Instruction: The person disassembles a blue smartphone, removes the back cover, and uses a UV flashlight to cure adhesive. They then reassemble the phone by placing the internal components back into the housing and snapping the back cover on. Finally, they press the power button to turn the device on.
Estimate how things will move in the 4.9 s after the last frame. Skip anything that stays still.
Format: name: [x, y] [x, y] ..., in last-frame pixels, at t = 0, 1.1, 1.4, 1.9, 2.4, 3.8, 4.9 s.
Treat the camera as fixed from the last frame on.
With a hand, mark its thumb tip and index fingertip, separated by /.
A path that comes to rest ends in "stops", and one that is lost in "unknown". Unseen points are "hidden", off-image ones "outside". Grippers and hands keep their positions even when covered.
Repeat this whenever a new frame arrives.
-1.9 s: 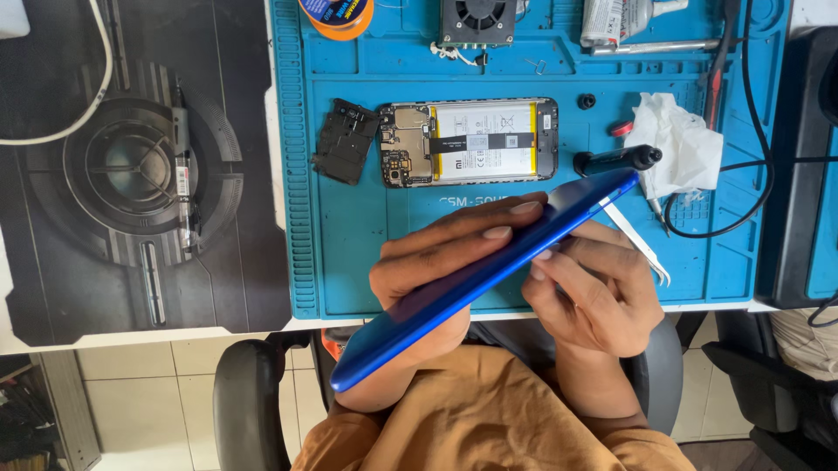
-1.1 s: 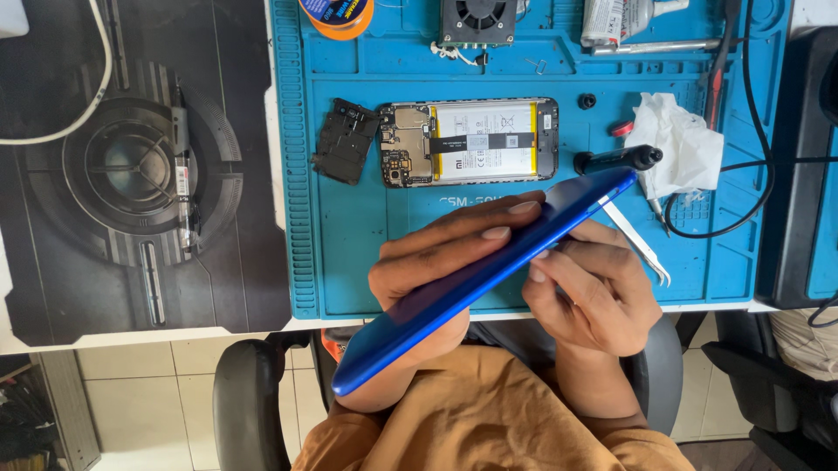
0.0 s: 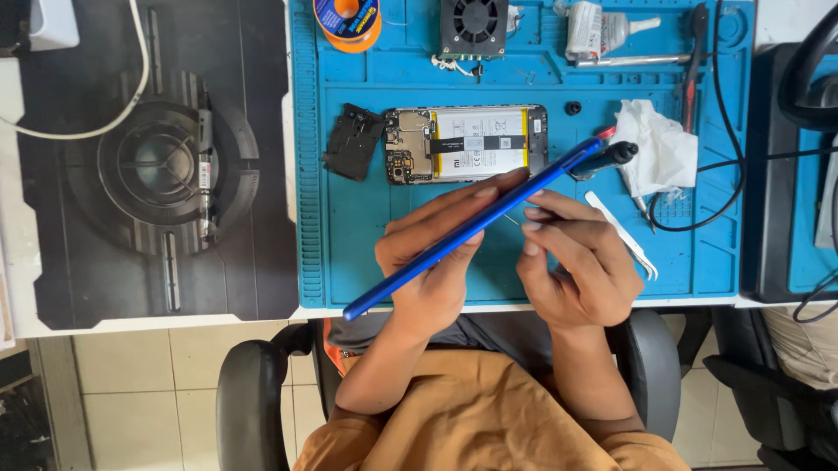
blue phone back cover: [474, 228] [472, 227] [473, 226] [444, 217] [441, 214] [452, 196] [454, 198]
thin red-handled pick tool: [547, 243] [548, 248] [546, 247] [612, 243] [683, 239] [560, 247] [554, 241]
left hand: [486, 223]/[488, 191] [485, 226]/[488, 190] [488, 223]/[488, 189] [446, 232]/[436, 180] [442, 229]/[434, 184] [460, 202]/[459, 203] [460, 206]/[462, 206]
right hand: [530, 220]/[538, 223] [526, 224]/[532, 226] [526, 224]/[534, 226] [643, 280]/[653, 269] [673, 248]/[690, 232] [537, 246]/[556, 227] [534, 239]/[553, 225]

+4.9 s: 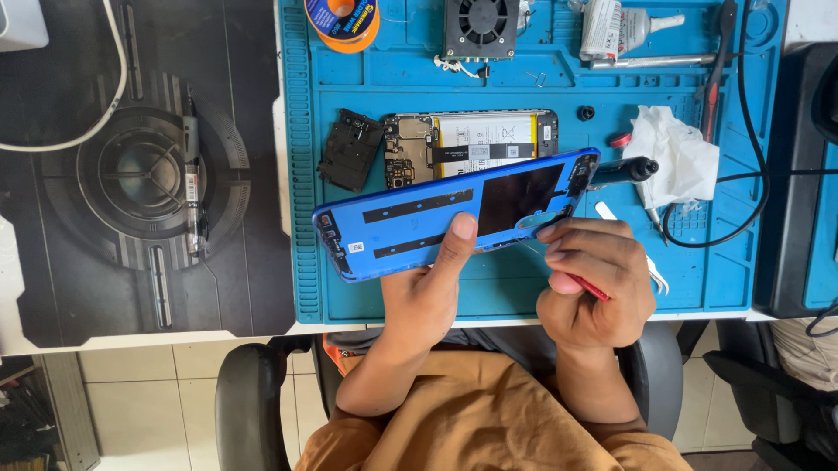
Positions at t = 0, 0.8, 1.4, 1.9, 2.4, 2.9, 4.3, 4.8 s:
right hand: [544, 269]/[564, 251] [543, 274]/[559, 254] [526, 274]/[547, 252] [533, 270]/[553, 250] [528, 267]/[549, 248] [527, 269]/[548, 250] [563, 278]/[574, 252] [532, 269]/[553, 250]

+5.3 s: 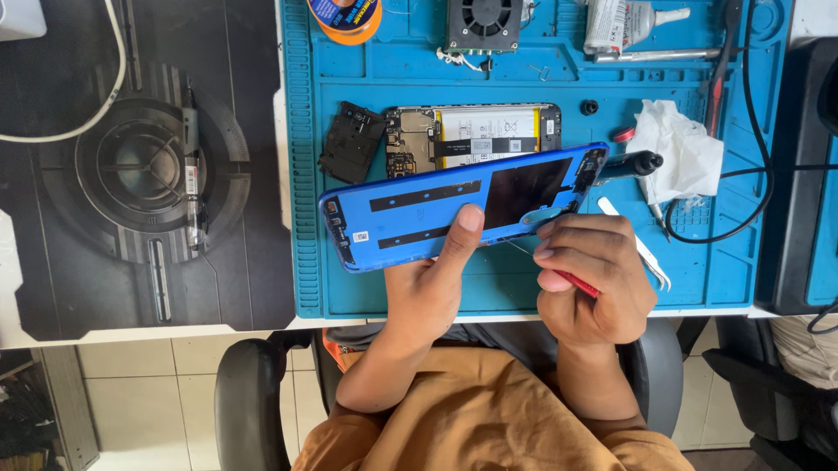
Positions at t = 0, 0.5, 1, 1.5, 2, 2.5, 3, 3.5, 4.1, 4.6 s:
thin red-handled pick tool: [555, 268] [559, 268] [557, 268] [575, 269] [575, 266] [568, 263] [570, 263] [569, 263] [573, 262] [575, 266]
left hand: [471, 216]/[475, 218] [472, 219]/[473, 219] [470, 217]/[471, 215] [470, 218]/[471, 216] [466, 216]/[466, 207] [461, 217]/[463, 200] [463, 215]/[465, 199] [461, 216]/[463, 197] [464, 217]/[464, 201] [463, 218]/[462, 205]
right hand: [529, 268]/[550, 246] [535, 266]/[556, 247] [531, 267]/[552, 248] [563, 272]/[574, 249] [563, 259]/[573, 246] [552, 254]/[567, 245] [553, 251]/[568, 243] [554, 249]/[565, 241] [559, 251]/[571, 242] [561, 260]/[575, 245]

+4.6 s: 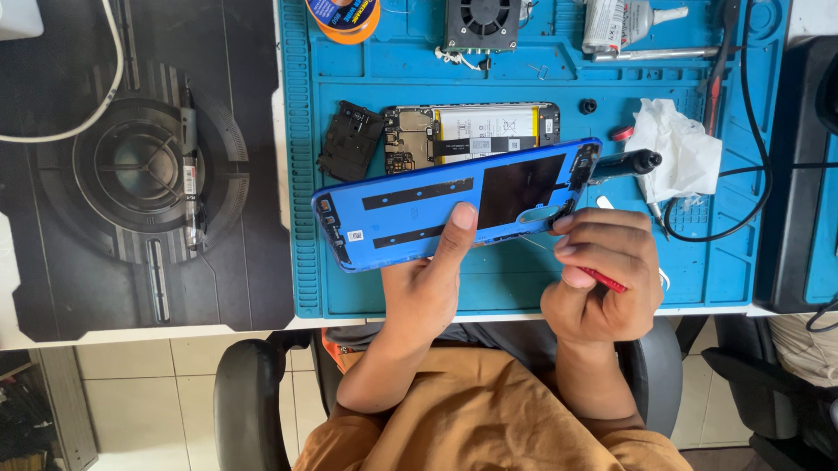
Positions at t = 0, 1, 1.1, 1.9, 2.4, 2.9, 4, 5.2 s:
thin red-handled pick tool: [575, 266] [554, 266] [553, 266] [553, 264] [555, 265] [555, 265] [555, 268] [563, 266]
right hand: [560, 259]/[574, 245] [529, 257]/[549, 244] [529, 257]/[549, 244] [527, 257]/[548, 244] [531, 257]/[549, 244] [531, 255]/[549, 245] [528, 265]/[550, 247] [545, 262]/[560, 245]

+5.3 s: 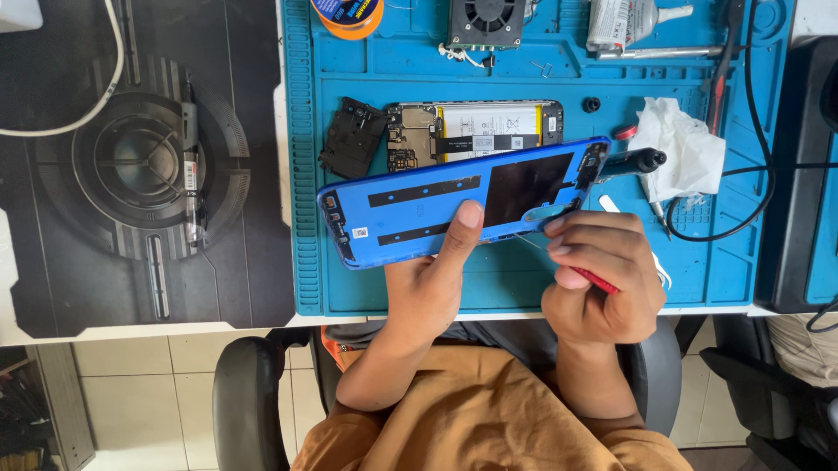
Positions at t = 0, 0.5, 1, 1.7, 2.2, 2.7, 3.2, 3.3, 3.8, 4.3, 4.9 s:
thin red-handled pick tool: [570, 266] [578, 265] [570, 265] [569, 264] [569, 263] [573, 263] [569, 263] [569, 263] [569, 263] [574, 262] [640, 277]
left hand: [471, 213]/[472, 216] [466, 215]/[470, 209] [463, 215]/[464, 202] [462, 215]/[465, 201] [464, 215]/[462, 202] [464, 216]/[463, 206] [465, 213]/[464, 203] [465, 213]/[464, 203] [463, 214]/[463, 200] [464, 215]/[463, 207] [458, 215]/[455, 201]
right hand: [553, 261]/[567, 243] [567, 264]/[579, 245] [545, 261]/[566, 245] [548, 258]/[565, 243] [547, 256]/[564, 244] [558, 257]/[569, 244] [548, 254]/[567, 243] [547, 254]/[566, 242] [549, 252]/[564, 244] [564, 258]/[573, 244] [638, 288]/[636, 256]

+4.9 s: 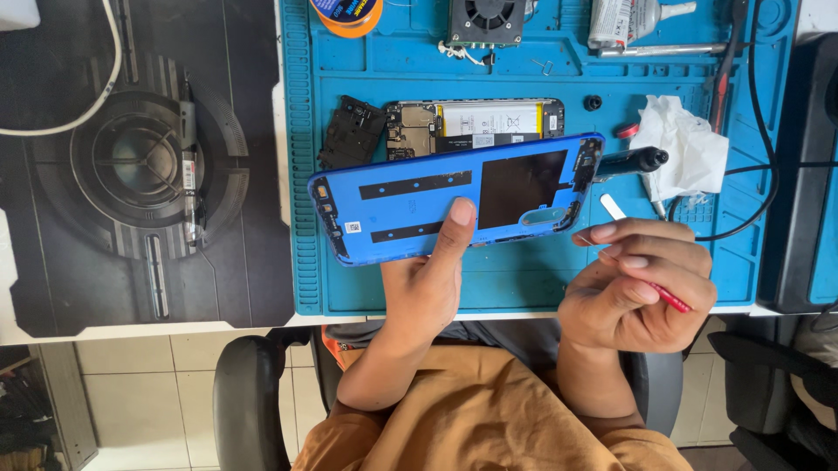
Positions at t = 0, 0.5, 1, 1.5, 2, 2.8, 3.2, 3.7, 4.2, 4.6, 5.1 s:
thin red-handled pick tool: [643, 277] [637, 275] [587, 272] [559, 264] [554, 264] [556, 264] [571, 265] [555, 266] stops
left hand: [459, 214]/[456, 199] [457, 210]/[451, 193] [471, 214]/[473, 213] stops
right hand: [641, 289]/[639, 256] [636, 289]/[635, 257] [579, 277]/[589, 249] [545, 260]/[559, 244] [536, 255]/[554, 244] [542, 264]/[555, 243] [557, 268]/[571, 245] [531, 262]/[552, 244] stops

